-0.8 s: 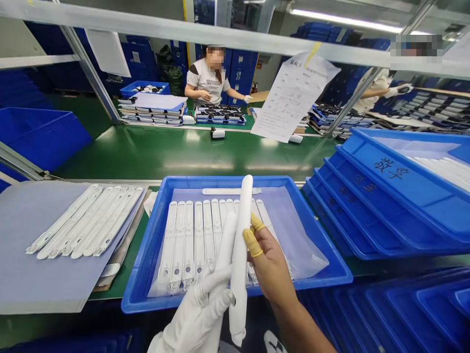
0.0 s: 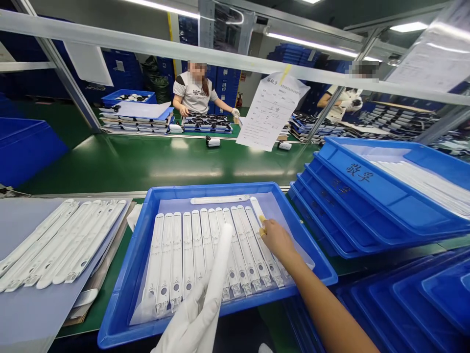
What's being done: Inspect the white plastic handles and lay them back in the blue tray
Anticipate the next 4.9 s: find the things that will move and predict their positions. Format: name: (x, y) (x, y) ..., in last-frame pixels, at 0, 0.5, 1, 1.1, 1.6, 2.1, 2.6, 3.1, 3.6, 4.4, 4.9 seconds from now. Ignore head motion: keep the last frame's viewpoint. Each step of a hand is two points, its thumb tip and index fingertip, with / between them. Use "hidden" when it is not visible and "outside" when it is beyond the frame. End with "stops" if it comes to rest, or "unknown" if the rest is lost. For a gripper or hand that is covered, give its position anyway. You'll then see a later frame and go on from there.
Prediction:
long white plastic handle: (215, 292) (222, 284) (223, 290) (222, 289) (222, 286) (204, 292) (202, 295) (205, 295) (203, 296) (203, 298) (203, 301)
left hand: (216, 288)/(216, 270) (218, 302)/(227, 271) (219, 319)/(233, 285) (219, 320)/(232, 284) (188, 269)/(188, 255) (205, 263)/(216, 252) (202, 260)/(215, 260) (204, 262)/(216, 254) (205, 264)/(213, 268) (205, 263)/(211, 273) (199, 272)/(208, 266)
right hand: (263, 225)/(258, 226) (249, 220)/(237, 220) (230, 216)/(212, 225) (234, 222)/(212, 228) (210, 275)/(193, 299) (178, 317)/(180, 332) (170, 323)/(182, 324) (179, 324)/(184, 315) (176, 319)/(187, 318) (177, 322)/(191, 316) (187, 314)/(191, 324)

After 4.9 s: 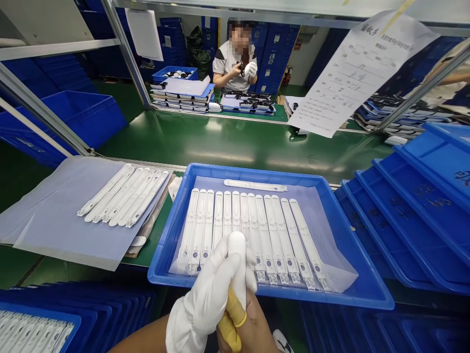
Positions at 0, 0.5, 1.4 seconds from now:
left hand: (236, 256)/(243, 253) (249, 260)/(249, 269) (233, 271)/(237, 263)

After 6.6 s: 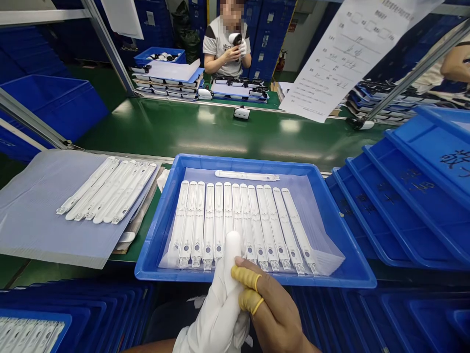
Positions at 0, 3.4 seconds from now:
long white plastic handle: (232, 284) (315, 234)
left hand: (243, 273)/(247, 262) (216, 245)/(223, 238)
right hand: (250, 288)/(229, 280) (314, 222)/(314, 218)

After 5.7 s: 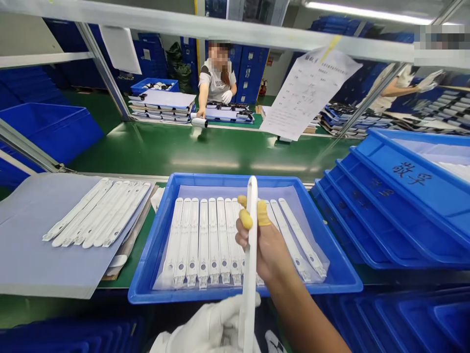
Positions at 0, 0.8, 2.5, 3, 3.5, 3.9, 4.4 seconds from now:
long white plastic handle: (250, 265) (249, 254) (263, 267) (263, 275) (247, 270) (245, 254) (245, 239)
left hand: (247, 346)/(260, 326) (251, 320)/(259, 320) unknown
right hand: (260, 194)/(239, 199) (256, 185)/(246, 184) (266, 221)/(261, 224) (291, 204)/(251, 232) (269, 189)/(252, 202) (261, 183)/(252, 192) (275, 201)/(263, 201)

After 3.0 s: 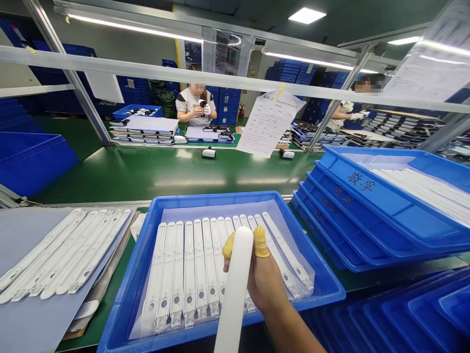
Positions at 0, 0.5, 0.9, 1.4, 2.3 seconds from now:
long white plastic handle: (234, 294) (227, 293) (226, 275) (227, 258) (205, 207)
right hand: (258, 220)/(227, 251) (241, 207)/(228, 220) (238, 200)/(231, 210) (252, 217)/(242, 217) (233, 283)/(224, 273)

